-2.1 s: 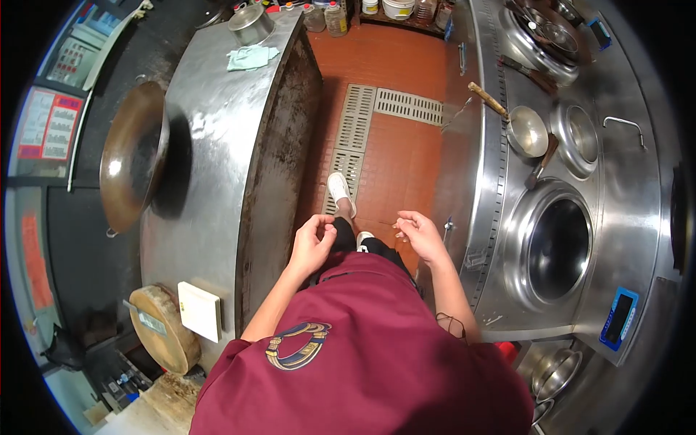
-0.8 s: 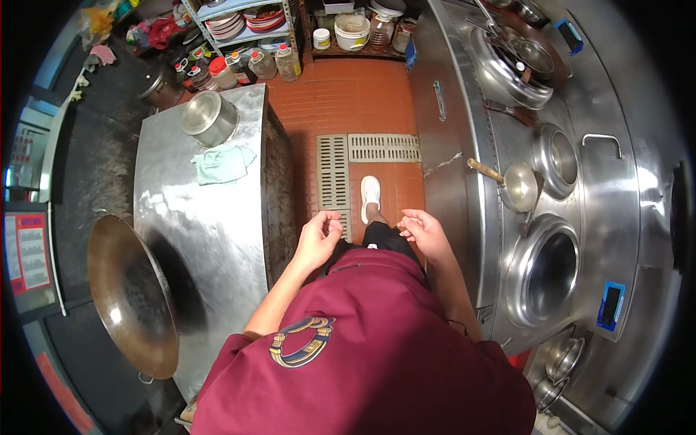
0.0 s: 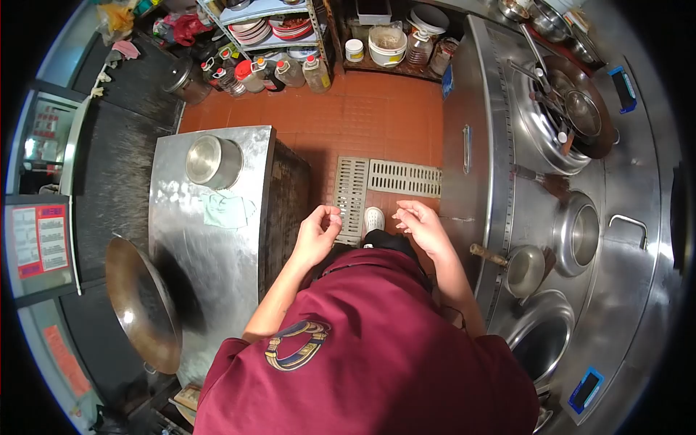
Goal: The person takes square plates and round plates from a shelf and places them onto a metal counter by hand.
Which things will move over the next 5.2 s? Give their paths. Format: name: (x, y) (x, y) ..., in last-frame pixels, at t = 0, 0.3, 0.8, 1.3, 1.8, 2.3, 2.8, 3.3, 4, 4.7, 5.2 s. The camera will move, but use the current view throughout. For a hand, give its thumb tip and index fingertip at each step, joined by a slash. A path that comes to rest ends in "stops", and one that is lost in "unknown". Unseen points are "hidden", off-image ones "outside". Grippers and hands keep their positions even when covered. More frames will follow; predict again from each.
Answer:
left hand: (340, 218)/(339, 215) (360, 195)/(358, 194) (359, 175)/(358, 172) (349, 102)/(349, 100) (312, 67)/(312, 65) (292, 55)/(292, 54) (278, 23)/(277, 24) outside outside outside outside
right hand: (400, 211)/(397, 204) (416, 185)/(411, 181) (414, 159)/(409, 158) (405, 101)/(402, 103) (363, 54)/(362, 57) (335, 36)/(335, 41) outside/(302, 4) outside outside outside outside

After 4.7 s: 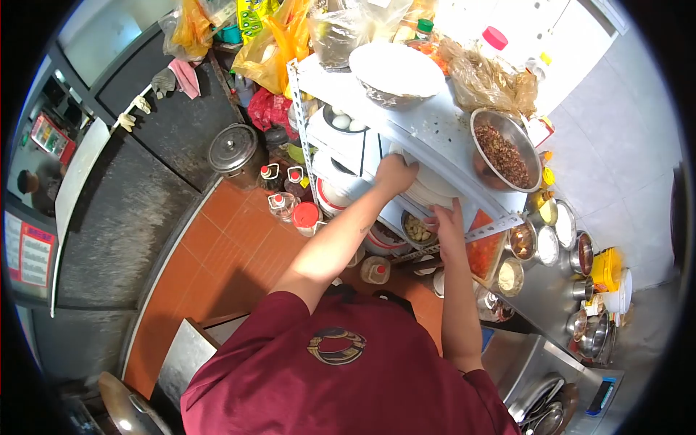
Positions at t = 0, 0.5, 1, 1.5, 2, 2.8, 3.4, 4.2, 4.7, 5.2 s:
round white plate: (426, 177) (427, 179) (405, 218) (387, 303) (346, 399) outside outside outside outside outside
left hand: (416, 165)/(403, 168) (404, 181)/(404, 184) (381, 239)/(383, 241) (372, 336)/(371, 331) (356, 420)/(353, 415) outside outside outside outside outside
right hand: (437, 206)/(453, 198) (457, 205)/(455, 202) (446, 236)/(446, 243) (429, 297)/(432, 300) (384, 375)/(389, 372) outside outside outside outside outside

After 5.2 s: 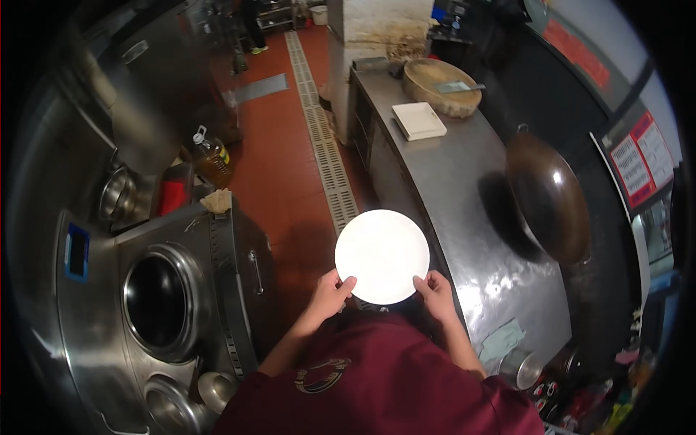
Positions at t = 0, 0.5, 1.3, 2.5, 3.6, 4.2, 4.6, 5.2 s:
round white plate: (382, 257) (396, 232) (437, 194) (440, 166) (446, 162) stops
left hand: (353, 278)/(353, 279) (373, 243)/(370, 246) (422, 192)/(415, 199) (417, 160)/(411, 158) (415, 164)/(410, 162) (415, 205)/(411, 197) (400, 251)/(398, 240) (375, 317)/(377, 304)
right hand: (416, 278)/(421, 286) (427, 250)/(430, 258) (457, 211)/(457, 218) (446, 188)/(462, 185) (435, 203)/(436, 209) (402, 262)/(394, 267) (369, 311)/(356, 311) (339, 356)/(327, 352)

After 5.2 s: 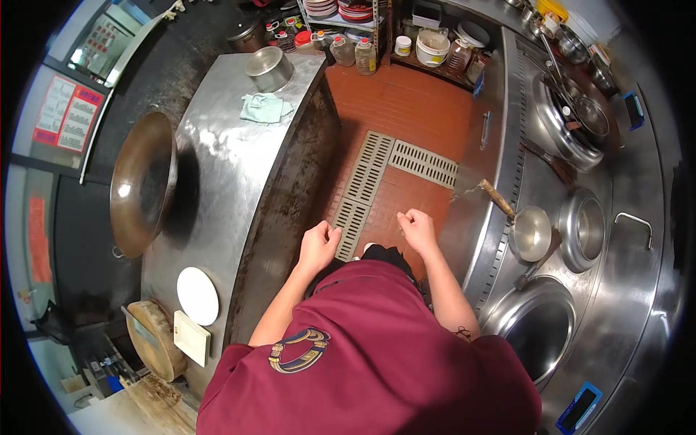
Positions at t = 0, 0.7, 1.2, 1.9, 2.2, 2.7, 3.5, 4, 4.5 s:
left hand: (339, 230)/(329, 240) (338, 174)/(328, 181) (343, 135)/(330, 140) (354, 96)/(342, 101) (367, 75)/(358, 82) (392, 52)/(384, 58) (374, 3)/(367, 7) outside/(339, 3) outside/(319, 2)
right hand: (399, 214)/(407, 226) (405, 191)/(409, 203) (404, 177)/(406, 188) (416, 123)/(419, 131) (425, 85)/(428, 91) (441, 66)/(444, 73) (412, 11)/(415, 17) outside/(380, 1) outside

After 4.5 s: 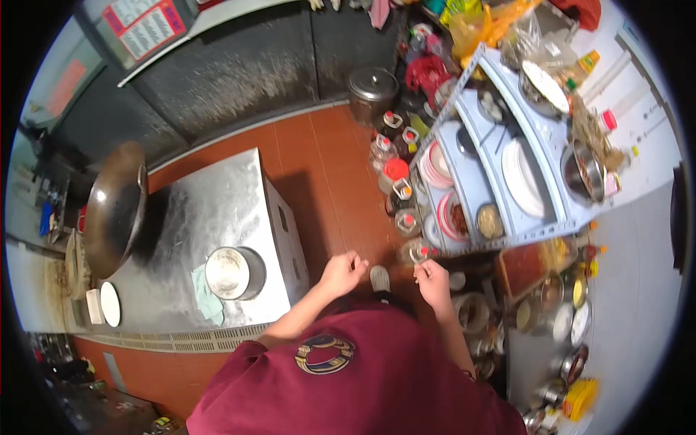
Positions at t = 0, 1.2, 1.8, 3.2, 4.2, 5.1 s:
round white plate: (525, 176) (525, 176) (525, 176) (528, 180) (490, 167) (340, 271)
left hand: (365, 262)/(355, 269) (489, 198)/(481, 198) (525, 164)/(512, 164) (523, 160)/(520, 164) (462, 173)/(465, 177) (346, 314)/(352, 323)
right hand: (417, 266)/(420, 273) (496, 207)/(500, 200) (504, 218)/(504, 219) (504, 229)/(502, 229) (500, 202)/(496, 201) (391, 270)/(378, 256)

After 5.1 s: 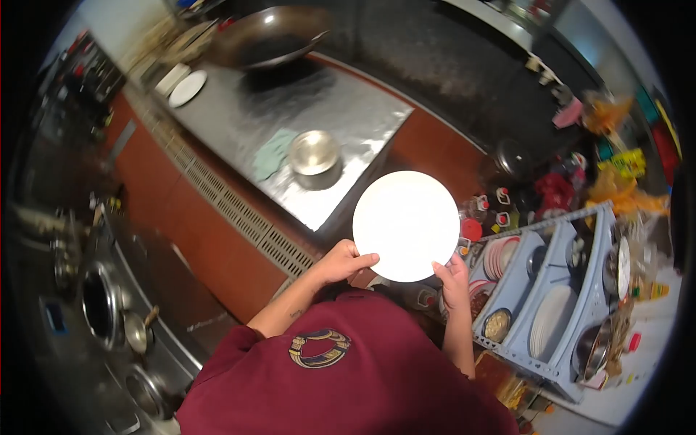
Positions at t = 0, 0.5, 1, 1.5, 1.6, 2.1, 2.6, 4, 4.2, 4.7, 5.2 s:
round white plate: (406, 226) (223, 246) (177, 253) (157, 200) (157, 187) (151, 168) (131, 153) (128, 120) (140, 108) (159, 94) (163, 86)
left hand: (377, 258)/(371, 270) (236, 279)/(243, 284) (199, 286)/(206, 288) (172, 237)/(180, 240) (170, 225)/(177, 228) (157, 199)/(165, 201) (137, 181)/(144, 182) (127, 143)/(132, 148) (136, 129)/(141, 134) (151, 111)/(155, 117) (158, 100)/(159, 108)
right hand: (435, 263)/(436, 247) (280, 261)/(280, 248) (222, 255)/(221, 245) (188, 198)/(188, 196) (188, 186)/(187, 184) (182, 168)/(180, 167) (157, 155)/(158, 153) (143, 125)/(144, 126) (155, 115)/(156, 116) (171, 107)/(172, 108) (169, 99)/(171, 101)

